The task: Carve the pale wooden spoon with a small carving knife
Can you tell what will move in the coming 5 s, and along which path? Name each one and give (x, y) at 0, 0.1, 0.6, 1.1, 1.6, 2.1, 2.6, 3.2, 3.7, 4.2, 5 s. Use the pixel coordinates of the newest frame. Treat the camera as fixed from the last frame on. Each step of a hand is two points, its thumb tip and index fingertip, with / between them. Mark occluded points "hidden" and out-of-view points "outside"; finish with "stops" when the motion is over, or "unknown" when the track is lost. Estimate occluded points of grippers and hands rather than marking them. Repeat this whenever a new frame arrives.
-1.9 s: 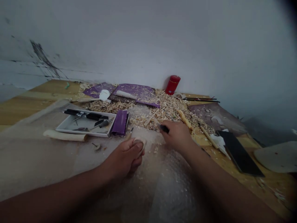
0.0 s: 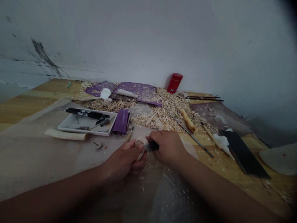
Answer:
pale wooden spoon blank: (142, 147) (141, 150) (142, 148) (140, 149) (147, 154) (138, 141) (140, 149) (137, 140) (139, 149) (147, 159) (141, 150)
black and yellow carving knife: (153, 146) (153, 145) (158, 135) (151, 145) (156, 133) (154, 140) (151, 143) (155, 138) (151, 144) (170, 118) (152, 146)
left hand: (145, 143)/(142, 155) (145, 143)/(143, 156) (145, 143)/(146, 155) (143, 143)/(142, 156) (152, 161)/(147, 170) (141, 138)/(142, 150) (144, 142)/(142, 156) (140, 136)/(141, 148) (143, 142)/(142, 156) (150, 157)/(144, 176) (143, 145)/(142, 163)
right hand: (150, 142)/(151, 142) (149, 140)/(150, 140) (157, 133)/(157, 134) (150, 143)/(150, 141) (160, 129)/(160, 129) (151, 139)/(152, 139) (149, 143)/(149, 141) (152, 138)/(153, 139) (149, 142)/(149, 142) (162, 121)/(164, 123) (149, 143)/(148, 142)

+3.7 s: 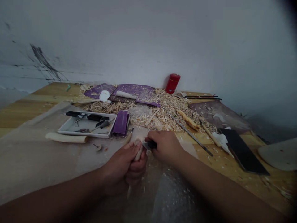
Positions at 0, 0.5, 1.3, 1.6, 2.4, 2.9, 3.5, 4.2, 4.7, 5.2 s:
pale wooden spoon blank: (138, 149) (146, 159) (140, 150) (139, 150) (141, 144) (139, 147) (144, 152) (142, 150) (141, 149) (146, 153)
black and yellow carving knife: (151, 144) (168, 118) (151, 146) (151, 143) (156, 141) (153, 146) (167, 125) (155, 147) (155, 149) (161, 135)
left hand: (142, 142)/(141, 157) (149, 157)/(144, 175) (142, 146)/(141, 162) (141, 143)/(141, 161) (143, 143)/(144, 151) (147, 146)/(142, 153) (149, 154)/(145, 169) unknown
right hand: (149, 142)/(149, 142) (161, 121)/(163, 123) (148, 143)/(148, 142) (149, 139)/(149, 139) (155, 139)/(150, 138) (149, 143)/(151, 143) (163, 125)/(163, 126) (153, 144)/(154, 143) (153, 145)/(155, 144) (161, 135)/(157, 133)

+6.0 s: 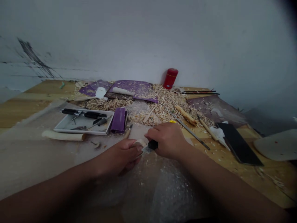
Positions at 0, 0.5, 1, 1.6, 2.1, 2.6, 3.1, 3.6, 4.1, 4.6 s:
pale wooden spoon blank: (141, 144) (144, 149) (137, 142) (139, 145) (140, 143) (136, 143) (142, 152) (133, 141) stops
black and yellow carving knife: (152, 145) (165, 120) (153, 141) (151, 139) (155, 139) (151, 141) (165, 119) (149, 139) (147, 142) (147, 140)
left hand: (144, 146)/(138, 158) (149, 155)/(141, 166) (144, 143)/(139, 155) (147, 155)/(139, 169) (143, 144)/(140, 155) (141, 141)/(135, 154) (144, 145)/(138, 160) (146, 147)/(140, 145) (146, 147)/(141, 147) (140, 149)/(138, 148)
right hand: (150, 139)/(152, 139) (164, 121)/(163, 121) (152, 141)/(151, 141) (151, 135)/(150, 135) (151, 139)/(152, 141) (148, 138)/(149, 138) (161, 122)/(161, 123) (147, 139)/(148, 138) (147, 141)/(146, 141) (148, 137)/(146, 135)

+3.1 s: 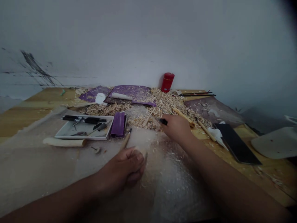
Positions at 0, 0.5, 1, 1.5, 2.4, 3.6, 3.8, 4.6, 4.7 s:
pale wooden spoon blank: (141, 155) (133, 144) (131, 146) (132, 145) (133, 143) (133, 145) (132, 145) (135, 154) (135, 148)
black and yellow carving knife: (163, 121) (149, 142) (147, 145) (146, 143) (146, 145) (150, 143) (147, 148) (162, 123) (155, 132)
left hand: (143, 148)/(138, 163) (146, 149)/(139, 148) (145, 150)/(140, 150) (139, 152)/(138, 151) (141, 147)/(139, 149) (136, 150)/(135, 151) (137, 150)/(135, 151) (138, 163)/(135, 165) (137, 154)/(134, 157)
right hand: (160, 125)/(160, 126) (147, 142)/(147, 141) (146, 144)/(146, 144) (147, 140)/(146, 138) (147, 146)/(146, 144) (147, 143)/(146, 141) (145, 147)/(144, 145) (158, 126)/(158, 127) (155, 131)/(154, 131)

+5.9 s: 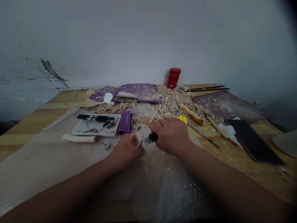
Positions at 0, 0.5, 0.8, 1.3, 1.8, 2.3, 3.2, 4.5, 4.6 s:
black and yellow carving knife: (153, 138) (152, 142) (149, 143) (153, 128) (152, 142) stops
left hand: (142, 155)/(143, 151) (143, 149)/(142, 147) (145, 147)/(147, 148) (144, 158)/(144, 156) (143, 148)/(141, 147) (142, 151)/(144, 149) (144, 145)/(143, 146) (140, 147)/(141, 147) (141, 146)/(141, 147)
right hand: (160, 127)/(158, 126) (151, 141)/(150, 139) (150, 143)/(149, 140) (161, 125)/(160, 125) (151, 142)/(149, 139) (152, 136)/(152, 136) (150, 144)/(149, 141) stops

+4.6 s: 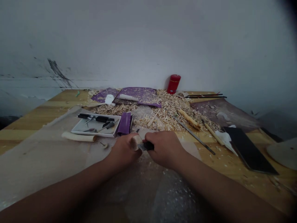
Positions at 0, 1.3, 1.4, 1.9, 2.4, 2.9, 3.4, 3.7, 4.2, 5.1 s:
pale wooden spoon blank: (136, 142) (137, 145) (137, 146) (138, 148) (137, 145) (137, 156) (136, 145) (136, 145) (137, 154) (138, 146)
black and yellow carving knife: (148, 146) (149, 147) (149, 148) (160, 128) (149, 147) (151, 133) (151, 144) (149, 148) (168, 121) (149, 146)
left hand: (139, 148)/(139, 149) (138, 153)/(139, 154) (138, 154)/(140, 153) (138, 158)/(136, 158) (139, 151)/(139, 152) (137, 165)/(136, 164) (137, 153)/(137, 152) (137, 152)/(137, 153) (136, 164)/(135, 164) (137, 156)/(140, 154)
right hand: (149, 146)/(148, 144) (149, 147)/(147, 146) (149, 147)/(147, 145) (159, 128)/(160, 129) (148, 147)/(147, 146) (157, 133)/(156, 133) (148, 144)/(148, 143) (149, 147)/(147, 145) (163, 123)/(165, 125) (147, 145)/(146, 142)

